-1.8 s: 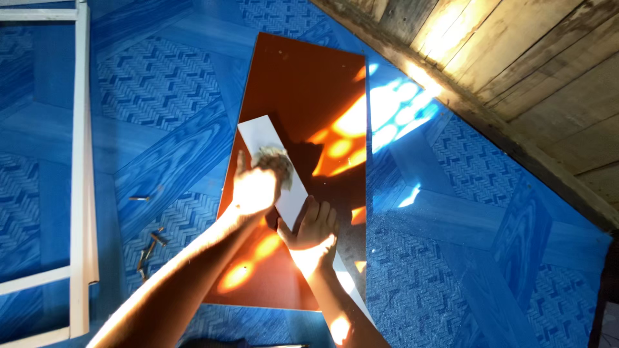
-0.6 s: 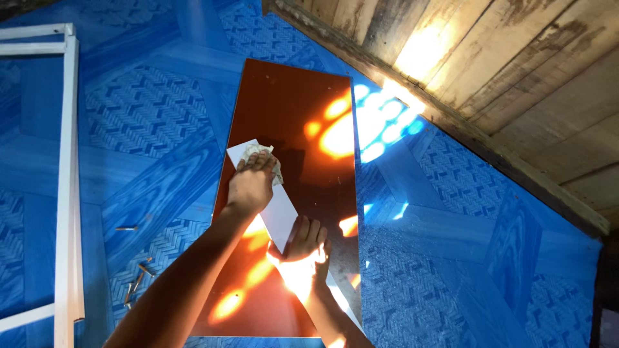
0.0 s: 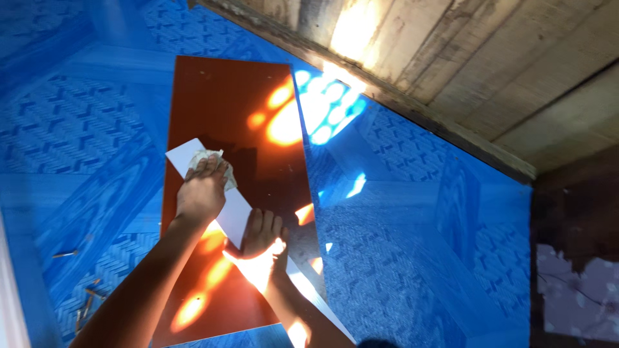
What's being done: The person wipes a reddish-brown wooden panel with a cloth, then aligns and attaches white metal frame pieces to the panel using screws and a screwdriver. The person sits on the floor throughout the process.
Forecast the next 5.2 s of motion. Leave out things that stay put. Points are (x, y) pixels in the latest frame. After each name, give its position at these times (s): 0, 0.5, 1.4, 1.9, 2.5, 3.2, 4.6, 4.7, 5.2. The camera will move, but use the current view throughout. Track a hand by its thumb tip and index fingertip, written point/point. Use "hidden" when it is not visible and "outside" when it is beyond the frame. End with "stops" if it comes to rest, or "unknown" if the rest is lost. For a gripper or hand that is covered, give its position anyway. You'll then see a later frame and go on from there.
crumpled whitish cloth: (211, 165) (215, 168) (198, 154) (199, 147) (222, 171) (217, 180) (213, 181) (203, 169) (187, 169)
narrow white and brown board: (253, 238) (255, 238) (241, 225) stops
left hand: (222, 178)/(222, 163) (222, 180)/(223, 164) (210, 167)/(209, 151) (202, 161)/(205, 144) (226, 193)/(231, 173) (215, 198)/(225, 181) (206, 191)/(217, 185) (198, 176)/(202, 177) (159, 152)/(163, 139)
right hand: (230, 240)/(257, 216) (232, 237)/(256, 216) (204, 213)/(231, 188) (204, 210)/(233, 187) (215, 198)/(232, 184) (213, 199)/(234, 174) (207, 213)/(238, 176) (205, 213)/(238, 177) (207, 208)/(237, 178)

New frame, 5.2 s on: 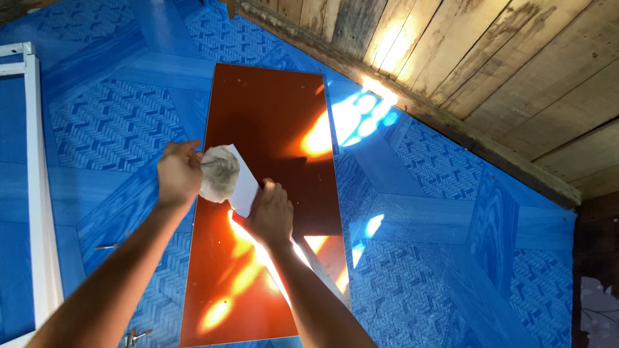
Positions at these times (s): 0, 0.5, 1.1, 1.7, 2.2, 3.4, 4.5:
crumpled whitish cloth: (219, 173) (251, 193) (241, 187) (235, 170) (237, 167) (239, 167) (216, 148)
left hand: (194, 155)/(198, 144) (251, 203)/(255, 201) (246, 189)/(250, 187) (234, 172)/(241, 170) (236, 175)/(248, 171) (242, 173)/(248, 170) (224, 158)/(228, 144)

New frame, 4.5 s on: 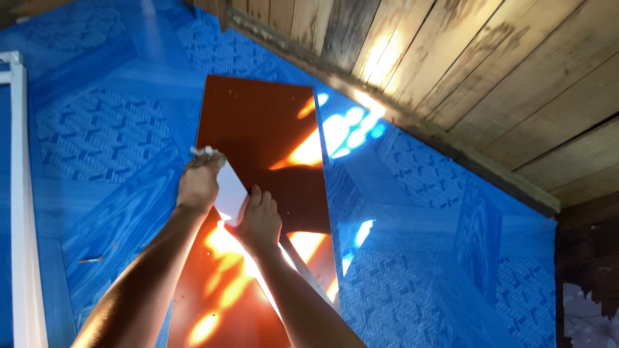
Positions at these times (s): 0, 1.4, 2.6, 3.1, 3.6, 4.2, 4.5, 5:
crumpled whitish cloth: (206, 156) outside (379, 76) (387, 177) (413, 109) (414, 73) outside hidden
narrow white and brown board: (257, 232) (232, 213) (295, 240) (314, 237) (311, 227) (315, 229) (315, 198) (305, 209)
right hand: (225, 223)/(257, 186) (188, 203)/(330, 66) outside outside/(386, 1) outside/(381, 6) outside/(385, 14) outside/(359, 35) outside/(366, 11)

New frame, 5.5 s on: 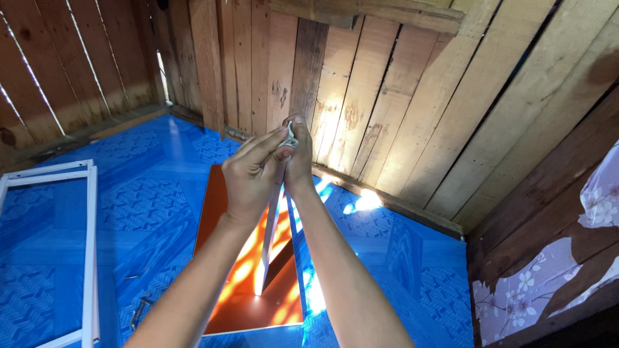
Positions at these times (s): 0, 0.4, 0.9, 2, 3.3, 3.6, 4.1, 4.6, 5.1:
crumpled whitish cloth: (288, 141) (280, 177) (267, 185) (262, 207) (263, 227) (272, 198) (271, 209) (269, 220) (267, 203)
narrow white and brown board: (274, 203) (281, 189) stops
left hand: (289, 148)/(284, 128) (280, 186)/(274, 166) (290, 186)/(266, 175) (273, 212)/(269, 204) (282, 233)/(261, 234) (290, 204)/(264, 207) (286, 212)/(268, 218) (283, 220)/(265, 218) (281, 204)/(264, 204)
right hand: (298, 123)/(288, 131) (305, 116)/(292, 128) (303, 112)/(289, 123) (298, 111)/(285, 125) (302, 111)/(291, 124) (302, 108)/(292, 124) (303, 109)/(291, 125) (302, 110)/(290, 124) (297, 112)/(287, 125)

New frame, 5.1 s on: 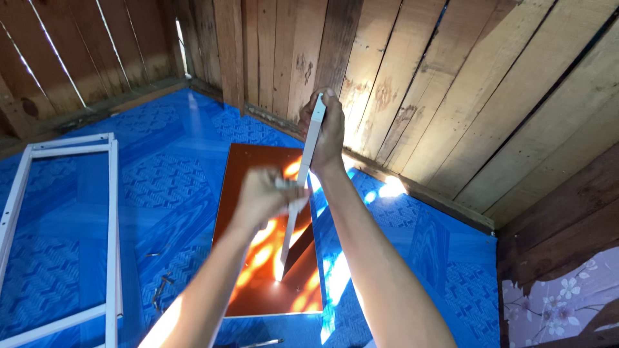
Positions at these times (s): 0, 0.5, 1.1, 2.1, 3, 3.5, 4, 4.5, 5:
crumpled whitish cloth: (290, 189) (293, 204) (290, 194) (291, 223) (288, 234) (287, 227) (289, 229) stops
narrow white and brown board: (303, 176) (309, 179) (307, 178) (311, 174) (314, 168) (309, 171) (313, 171) stops
left hand: (305, 191)/(287, 191) (309, 208)/(288, 208) (309, 194)/(286, 201) (304, 222)/(290, 226) (296, 235)/(287, 240) (298, 226)/(292, 231) (298, 230)/(288, 236) (297, 233)/(288, 238) (295, 236)/(286, 227)
right hand: (329, 93)/(317, 107) (342, 92)/(327, 108) (334, 93)/(321, 108) (341, 87)/(326, 106) (347, 83)/(332, 101) (337, 86)/(323, 104) (344, 89)/(330, 103) stops

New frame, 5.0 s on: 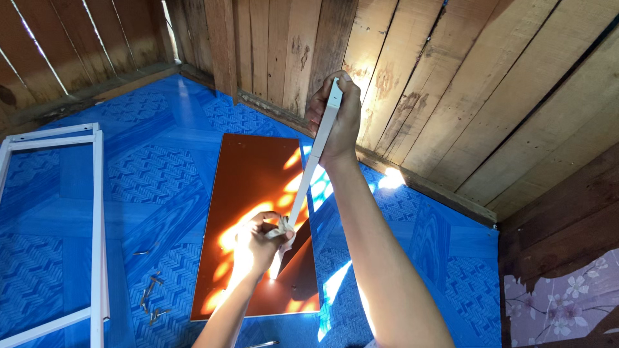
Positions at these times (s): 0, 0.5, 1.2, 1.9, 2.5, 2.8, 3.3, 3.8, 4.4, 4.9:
crumpled whitish cloth: (280, 230) (278, 251) (286, 245) (280, 268) (293, 251) (284, 269) (280, 271) (291, 251) (277, 266) (300, 240)
narrow white and brown board: (310, 168) (320, 165) (330, 162) (318, 157) (343, 167) (349, 166) (324, 155) (343, 166) (352, 164) (352, 157)
left hand: (288, 234)/(279, 224) (289, 251)/(282, 247) (289, 243)/(293, 249) (281, 262)/(279, 266) (299, 250)/(300, 257) (288, 264)/(287, 274) (281, 267)/(278, 280) (289, 249)/(296, 250) (284, 261)/(281, 265) (302, 240)/(300, 246)
right hand: (346, 77)/(329, 94) (364, 67)/(344, 89) (380, 65)/(359, 87) (354, 62)/(331, 80) (398, 75)/(376, 92) (408, 74)/(384, 91) (363, 60)/(344, 83) (398, 71)/(376, 90) (418, 73)/(391, 89) (406, 70)/(386, 87)

